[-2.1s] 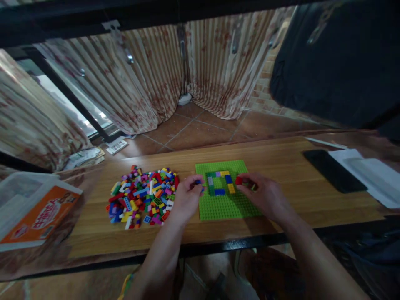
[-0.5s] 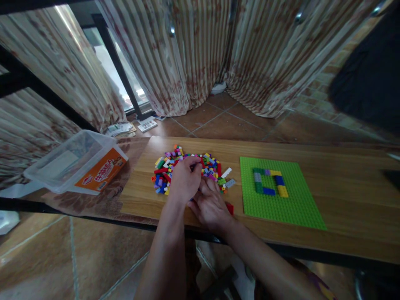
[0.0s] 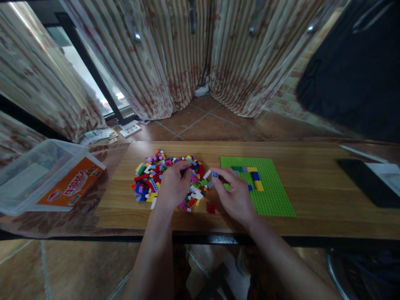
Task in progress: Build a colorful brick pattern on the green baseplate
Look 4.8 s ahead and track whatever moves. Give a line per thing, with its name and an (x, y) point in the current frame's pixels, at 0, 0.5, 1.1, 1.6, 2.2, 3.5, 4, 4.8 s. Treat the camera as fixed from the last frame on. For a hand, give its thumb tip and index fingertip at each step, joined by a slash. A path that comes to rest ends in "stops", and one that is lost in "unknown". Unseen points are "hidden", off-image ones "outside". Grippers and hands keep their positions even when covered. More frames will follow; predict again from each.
small gray brick: (214, 175) (250, 169) (256, 174) (256, 184) (253, 186) stops
left hand: (190, 170)/(195, 169) (201, 178)/(206, 173) (200, 172)/(203, 169) (208, 170)/(211, 170) (208, 170)/(211, 169) (209, 173)/(212, 171) (209, 173)/(211, 171) (214, 176)/(218, 173)
right hand: (215, 179)/(208, 172) (249, 173)/(246, 167) (258, 174)/(252, 173) (258, 185)/(249, 181) (257, 189)/(248, 181) (261, 178)/(262, 171) (254, 182)/(262, 180) (255, 182)/(261, 184)

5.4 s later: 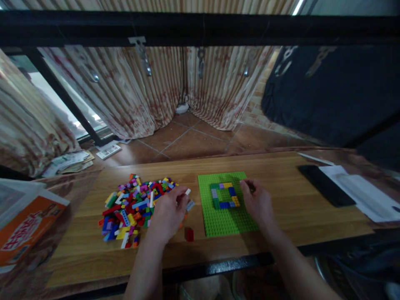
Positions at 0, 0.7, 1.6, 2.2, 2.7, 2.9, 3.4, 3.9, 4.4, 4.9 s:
long gray brick: (190, 206) (190, 206) (190, 206) (190, 206) (190, 206) (190, 206) (190, 206) (193, 201) (228, 175) (226, 180)
left hand: (186, 195)/(190, 192) (187, 193)/(190, 189) (188, 196)/(194, 194) (189, 197)/(195, 194) (184, 188)/(187, 185) (177, 187)/(179, 183) (174, 188)/(177, 183) (176, 188)/(179, 185) (184, 191)/(186, 186) (186, 190)/(187, 187)
right hand: (241, 180)/(241, 183) (224, 171)/(221, 169) (216, 171)/(215, 170) (212, 173)/(211, 172) (209, 187)/(209, 179) (210, 206)/(208, 185) (201, 204)/(197, 192) (196, 203)/(196, 203) (231, 180)/(229, 177) (228, 182)/(227, 177)

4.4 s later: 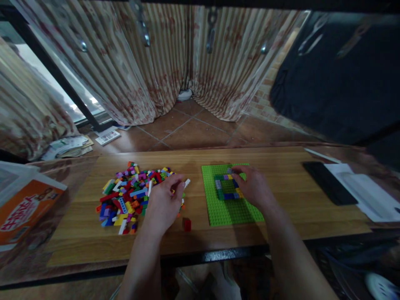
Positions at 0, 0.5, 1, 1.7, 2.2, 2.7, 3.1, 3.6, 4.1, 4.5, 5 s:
long gray brick: (229, 169) (227, 174) (191, 195) (191, 201) stops
long thin white brick: (186, 183) (186, 183) (186, 183) (184, 187) (191, 181) (213, 176) (228, 178) (225, 180) stops
left hand: (183, 183)/(186, 178) (186, 182)/(187, 179) (180, 180)/(182, 176) (179, 180)/(182, 176) (187, 185)/(190, 179) (194, 184)/(197, 182) stops
right hand: (233, 174)/(230, 171) (229, 176)/(228, 171) (192, 199)/(192, 199) (188, 187)/(184, 184) (196, 182)/(193, 185) (219, 177)/(215, 179) (232, 178)/(229, 180) (229, 179)/(226, 180) (231, 175)/(231, 176) (228, 174)/(231, 173) (225, 177)/(228, 175)

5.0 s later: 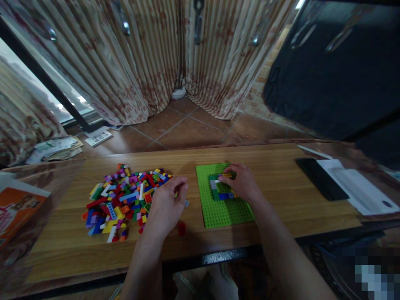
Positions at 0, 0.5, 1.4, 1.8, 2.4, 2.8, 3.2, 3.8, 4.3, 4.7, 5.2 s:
long gray brick: (186, 203) (186, 203) (186, 203) (186, 203) (186, 203) (186, 203) (186, 203) (183, 202) (184, 200) (216, 174) (230, 181)
left hand: (186, 185)/(190, 183) (186, 186)/(190, 184) (184, 185)/(186, 182) (183, 185)/(186, 182) (180, 184)/(182, 181) (170, 182)/(172, 178) (169, 183)/(172, 178) (172, 183)/(175, 179) (174, 183)/(177, 180) stops
right hand: (220, 177)/(224, 174) (219, 176)/(222, 175) (223, 175)/(224, 174) (222, 175)/(223, 174) (229, 165)/(226, 169) (199, 190)/(197, 193) (184, 241)/(178, 228) (186, 205)/(184, 202) (187, 204)/(183, 203) (216, 179)/(213, 175) (228, 183)/(226, 178)

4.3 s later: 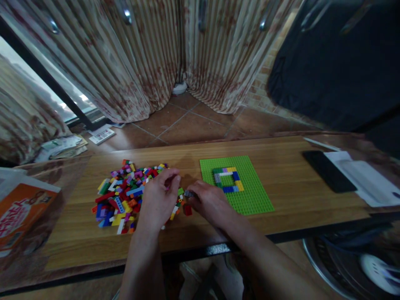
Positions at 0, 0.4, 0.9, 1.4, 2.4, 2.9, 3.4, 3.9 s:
long gray brick: (188, 194) (219, 168) (234, 175) stops
left hand: (179, 177)/(181, 174) (179, 177)/(181, 174) (181, 178)/(183, 175) (180, 177)/(183, 175) (182, 177)/(184, 174) (181, 179)/(184, 176) (186, 181)/(189, 178) (184, 180)/(188, 178)
right hand: (192, 198)/(188, 196) (220, 173)/(217, 169) (232, 177)/(230, 172) (233, 178)/(231, 173) (233, 172)/(240, 172) (231, 173)/(240, 177) (232, 172)/(239, 177) (232, 176)/(239, 177)

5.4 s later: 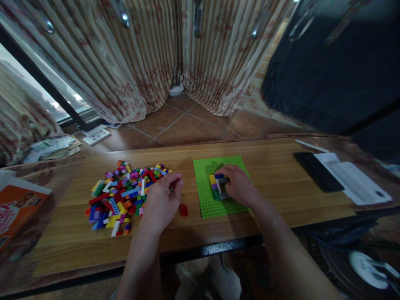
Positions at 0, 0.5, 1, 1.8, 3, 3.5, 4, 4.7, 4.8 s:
left hand: (182, 181)/(185, 179) (182, 181)/(185, 181) (179, 182)/(182, 179) (168, 179)/(172, 176) (170, 179)/(174, 176) (173, 179)/(177, 177) stops
right hand: (230, 185)/(214, 177) (221, 177)/(216, 171) (216, 178)/(214, 173) (180, 210)/(181, 207) (218, 177)/(216, 175) (224, 181)/(219, 180) (223, 181)/(217, 182) (223, 181)/(220, 178) (223, 181)/(221, 179)

